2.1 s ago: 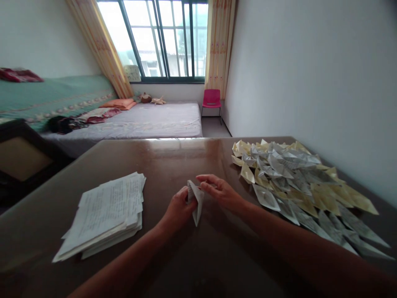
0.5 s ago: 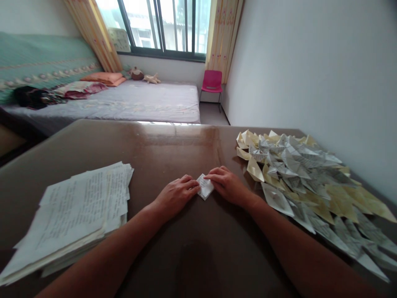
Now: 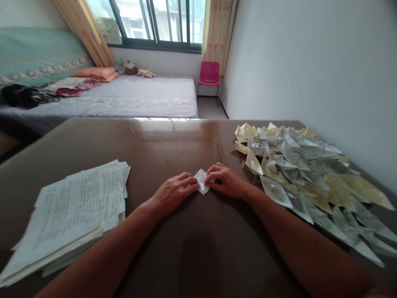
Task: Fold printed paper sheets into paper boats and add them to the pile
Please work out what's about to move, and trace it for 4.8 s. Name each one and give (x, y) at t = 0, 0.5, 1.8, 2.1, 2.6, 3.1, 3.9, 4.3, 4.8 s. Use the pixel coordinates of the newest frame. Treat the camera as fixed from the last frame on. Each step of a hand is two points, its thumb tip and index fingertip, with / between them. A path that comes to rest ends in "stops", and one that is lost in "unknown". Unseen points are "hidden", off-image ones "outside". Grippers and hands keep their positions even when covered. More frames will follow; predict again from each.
folded white paper boat: (202, 181) (202, 181) (201, 182) (201, 182) (203, 184) (202, 182) (199, 188) (201, 184) (200, 172)
left hand: (196, 192)/(202, 188) (198, 193)/(206, 189) (196, 177)/(197, 172) (196, 176)/(197, 172) (193, 188)/(204, 180) (189, 189)/(196, 188) (194, 181)/(195, 168) (198, 179)/(197, 174) (194, 177)/(192, 167)
right hand: (209, 185)/(205, 186) (212, 186)/(204, 187) (205, 175)/(207, 174) (205, 175)/(207, 175) (208, 180)/(205, 179) (207, 179)/(212, 177) (205, 183)/(206, 183) (205, 173)/(205, 170) (204, 175)/(204, 175)

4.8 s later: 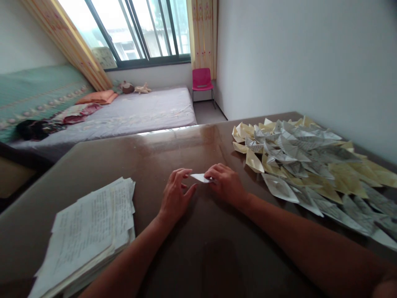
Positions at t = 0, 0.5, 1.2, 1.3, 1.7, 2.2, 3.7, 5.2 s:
folded white paper boat: (201, 178) (204, 184) (204, 182) (204, 182) (204, 181) (205, 182) (203, 180) (197, 190)
left hand: (196, 184)/(193, 175) (199, 192)/(203, 190) (196, 181)/(198, 179) (197, 181)/(199, 180) (201, 193)/(208, 185) (193, 194)/(197, 187) (191, 183)/(195, 176) (194, 181)/(195, 180)
right hand: (205, 181)/(205, 181) (211, 192)/(209, 189) (212, 183)/(208, 177) (211, 183)/(208, 178) (213, 188)/(208, 184) (221, 197)/(218, 198) (208, 178)/(204, 169) (202, 189)/(201, 182)

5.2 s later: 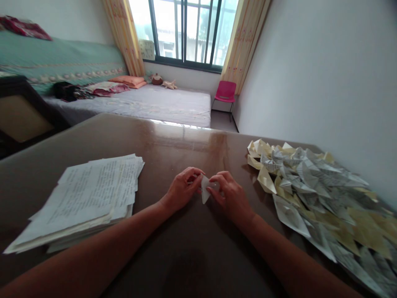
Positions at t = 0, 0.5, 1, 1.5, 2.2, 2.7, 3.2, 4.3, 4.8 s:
folded white paper boat: (205, 188) (212, 199) (216, 190) (208, 189) (210, 192) (209, 191) (213, 193) stops
left hand: (205, 178)/(205, 178) (211, 184)/(216, 181) (212, 184)/(214, 168) (210, 187)/(210, 170) (206, 191)/(213, 175) (202, 190)/(206, 185) (207, 197)/(213, 200) (205, 209)/(213, 202) (208, 205)/(212, 204)
right hand: (210, 189)/(210, 182) (211, 187)/(205, 187) (216, 176)/(211, 174) (213, 183)/(212, 173) (214, 192)/(208, 179) (216, 192)/(212, 187) (223, 197)/(215, 194) (213, 188)/(214, 186) (213, 187)/(215, 186)

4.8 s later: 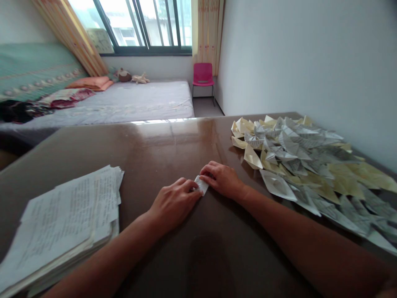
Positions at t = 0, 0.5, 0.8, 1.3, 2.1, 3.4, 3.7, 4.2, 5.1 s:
folded white paper boat: (202, 185) (200, 187) (197, 187) (197, 185) (196, 188) (197, 185) (196, 181) (198, 171) (195, 169)
left hand: (198, 198)/(202, 196) (196, 190)/(197, 179) (194, 181)/(196, 180) (193, 178)/(196, 179) (192, 178)/(196, 180) (191, 179)/(191, 181) (190, 179)/(191, 181) (188, 177)/(187, 177) (191, 177)/(184, 180)
right hand: (201, 179)/(203, 177) (200, 183)/(199, 179) (197, 180)/(199, 180) (198, 177)/(201, 179) (196, 179)/(199, 180) (200, 175)/(200, 179) (202, 170)/(203, 169) (205, 164)/(205, 165) (208, 159)/(208, 161)

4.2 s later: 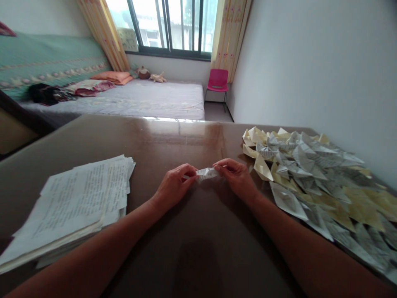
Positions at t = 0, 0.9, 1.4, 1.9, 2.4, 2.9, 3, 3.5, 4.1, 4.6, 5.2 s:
folded white paper boat: (208, 173) (205, 170) (208, 172) (205, 171) (203, 180) stops
left hand: (197, 177)/(196, 177) (201, 177)/(193, 180) (202, 179)/(195, 180) (197, 179)/(194, 181) (198, 186)/(196, 187) (201, 186)/(198, 189) (201, 185)/(196, 189) (201, 183)/(194, 186) (203, 181)/(195, 186) (203, 182)/(197, 185) (198, 185)/(199, 188)
right hand: (217, 167)/(216, 168) (221, 163)/(219, 165) (211, 179)/(210, 165) (217, 184)/(211, 163) (212, 189)/(208, 183) (211, 184)/(213, 184) (212, 182)/(214, 182) (213, 180)/(218, 179) (210, 181)/(214, 175) (210, 182)/(211, 183) (212, 182)/(211, 181)

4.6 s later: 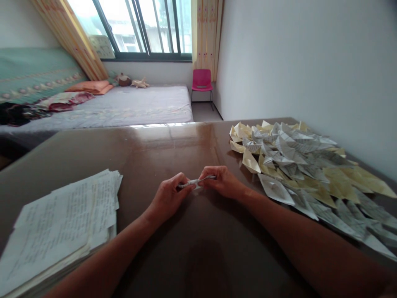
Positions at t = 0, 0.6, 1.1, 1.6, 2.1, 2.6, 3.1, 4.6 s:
folded white paper boat: (196, 183) (196, 181) (198, 184) (198, 196) (195, 209) (340, 144) hidden hidden
printed white paper sheet: (56, 227) (56, 227) (56, 227) (56, 227) (56, 227) (56, 227) (56, 227) (66, 236)
left hand: (193, 186)/(188, 189) (189, 189)/(190, 192) (190, 189)/(193, 190) (187, 205)/(188, 203) (186, 208)/(191, 195) (180, 211)/(185, 198) (77, 217)/(89, 199) (80, 253)/(73, 240)
right hand: (200, 184)/(202, 185) (203, 184)/(201, 183) (206, 189)/(201, 183) (203, 198)/(202, 194) (192, 212)/(190, 195) (332, 152)/(331, 153) (303, 171)/(294, 159) (213, 270)/(203, 266)

